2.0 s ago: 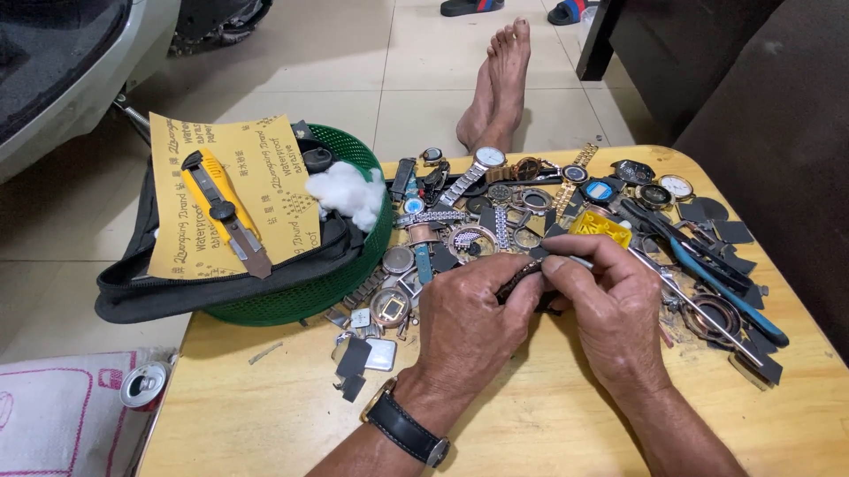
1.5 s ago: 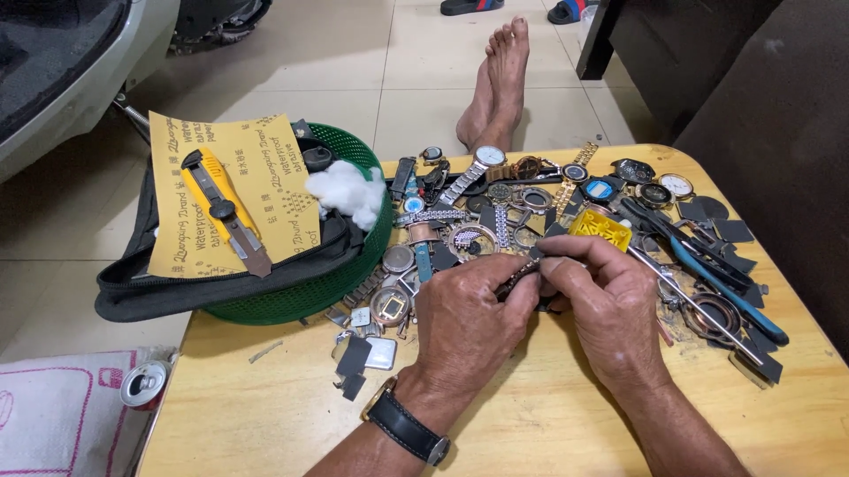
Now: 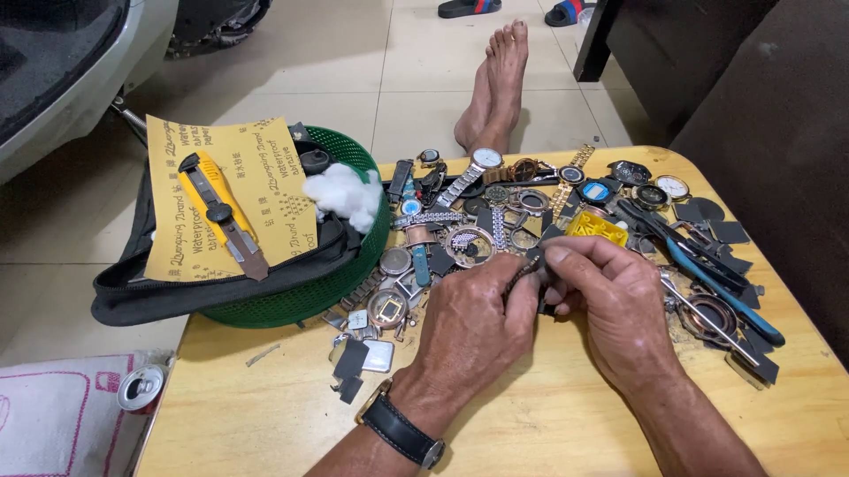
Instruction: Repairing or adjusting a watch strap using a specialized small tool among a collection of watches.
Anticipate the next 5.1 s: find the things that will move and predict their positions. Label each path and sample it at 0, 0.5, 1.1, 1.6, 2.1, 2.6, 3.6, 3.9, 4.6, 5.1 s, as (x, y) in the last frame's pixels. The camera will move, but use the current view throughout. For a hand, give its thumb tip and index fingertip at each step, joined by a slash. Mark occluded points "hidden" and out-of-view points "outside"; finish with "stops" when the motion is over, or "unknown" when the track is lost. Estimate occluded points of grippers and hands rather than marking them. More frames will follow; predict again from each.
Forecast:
small thin grey metal tool: (541, 261) (577, 252) (568, 254) stops
left hand: (526, 283)/(533, 287) (524, 287)/(531, 283) (520, 284)/(526, 265) (521, 285)/(527, 268) (523, 285)/(530, 265) (522, 287)/(530, 275) stops
right hand: (560, 262)/(548, 251) (582, 252)/(562, 245) (569, 254)/(558, 250) (567, 256)/(558, 251) (556, 249)/(554, 251) (554, 256)/(554, 259) (563, 258)/(555, 268) stops

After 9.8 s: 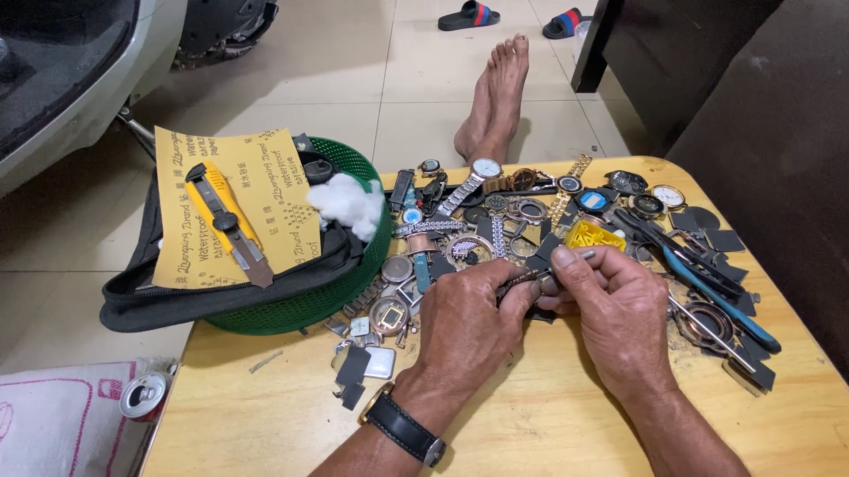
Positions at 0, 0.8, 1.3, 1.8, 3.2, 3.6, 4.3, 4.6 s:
small thin grey metal tool: (570, 262) (563, 271) (570, 261) (563, 261) (566, 261) (566, 263) (555, 268) (553, 263)
left hand: (529, 290)/(524, 292) (518, 274)/(519, 237) (522, 281)/(531, 265) (526, 286)/(525, 288) (527, 289)/(530, 276) (527, 290)/(531, 281) (521, 300)/(522, 302) (520, 301)/(521, 301)
right hand: (563, 263)/(558, 274) (543, 278)/(546, 261) (571, 266)/(558, 241) (587, 254)/(571, 250) (567, 253)/(561, 261) (559, 255)/(557, 262) (541, 270)/(540, 278) (539, 270)/(540, 280)

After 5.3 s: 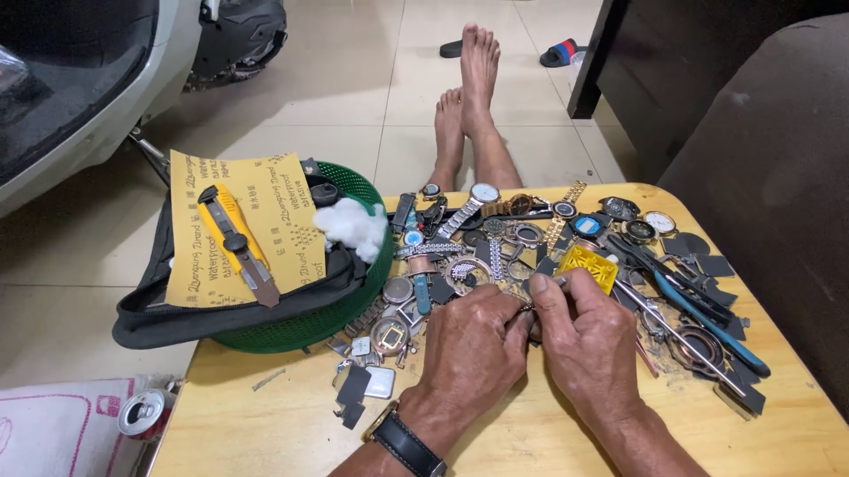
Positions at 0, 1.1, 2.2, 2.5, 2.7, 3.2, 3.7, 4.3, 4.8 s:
metal link watch strap: (521, 311) (506, 299) (517, 303) stops
small thin grey metal tool: (553, 284) hidden (539, 297) (568, 275) (570, 280) stops
left hand: (520, 319)/(515, 327) (520, 301)/(520, 304) (519, 311)/(521, 302) (520, 309)/(518, 293) (520, 309)/(514, 315) (528, 316)/(529, 314) (531, 318)/(525, 318) (526, 314)/(528, 303) (524, 315)/(528, 306)
right hand: (539, 285)/(542, 313) (539, 321)/(530, 305) (527, 314)/(523, 290) (555, 294)/(564, 266) (560, 294)/(566, 272) (570, 289)/(573, 271) (562, 293)/(561, 283) (571, 286)/(572, 282) (564, 285)/(566, 284)

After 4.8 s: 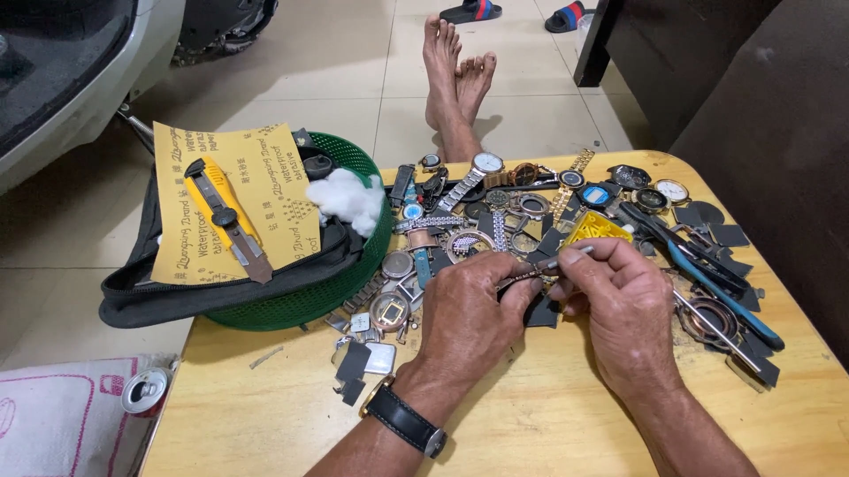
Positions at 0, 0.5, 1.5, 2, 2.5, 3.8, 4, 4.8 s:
metal link watch strap: (519, 278) (519, 279) (520, 283) (520, 286) (520, 282) (493, 278) (499, 279) (522, 278)
left hand: (524, 286)/(529, 277) (524, 286)/(528, 278) (524, 291)/(526, 293) (523, 294)/(521, 299) (522, 290)/(525, 288) (520, 259)/(518, 254) (521, 266)/(522, 264) (526, 289)/(527, 276)
right hand: (566, 255)/(569, 254) (566, 258)/(568, 255) (546, 265)/(552, 268) (542, 262)/(549, 279) (544, 257)/(545, 281) (527, 292)/(525, 288) (530, 284)/(534, 274) (562, 259)/(583, 222)

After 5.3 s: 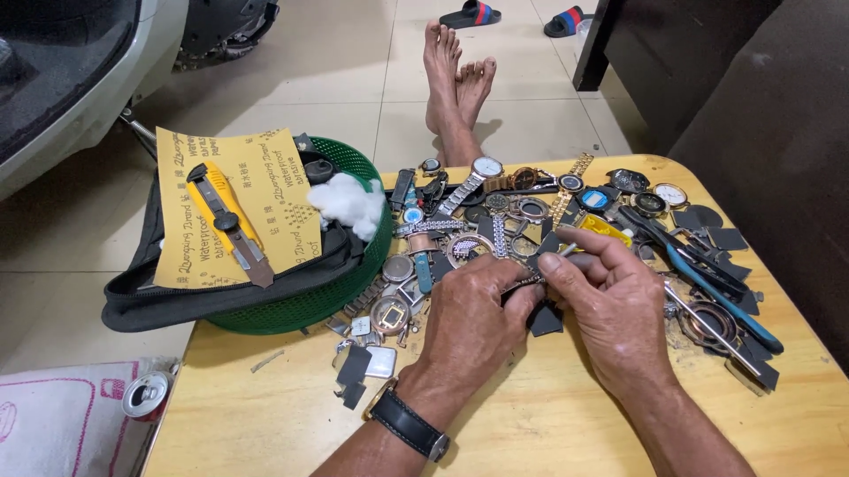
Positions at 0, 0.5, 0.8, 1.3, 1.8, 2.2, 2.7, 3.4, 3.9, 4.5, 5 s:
metal link watch strap: (523, 284) (521, 282) (521, 281) (520, 282) (518, 283) (517, 291) (520, 287) (514, 273) (507, 270) (513, 278) (517, 296)
small thin grey metal tool: (561, 254) (563, 258) (566, 258) (565, 258) (562, 263) (557, 273) (557, 261) (556, 265) (555, 267) (553, 268) (548, 273)
left hand: (532, 292)/(533, 288) (531, 291)/(529, 288) (535, 290)/(531, 286) (534, 291)/(530, 288) (525, 294)/(527, 287) (525, 296)/(520, 304) (524, 298)/(526, 295) (527, 278)/(528, 278) (530, 273)/(521, 273) (522, 285)/(521, 278) (529, 293)/(534, 290)
right hand: (552, 270)/(561, 232) (559, 268)/(568, 242) (562, 267)/(572, 244) (562, 268)/(572, 242) (548, 270)/(567, 254) (538, 276)/(561, 268) (541, 260)/(547, 282) (567, 272)/(556, 262) (527, 297)/(526, 296) (546, 285)/(539, 257) (531, 277)/(543, 285)

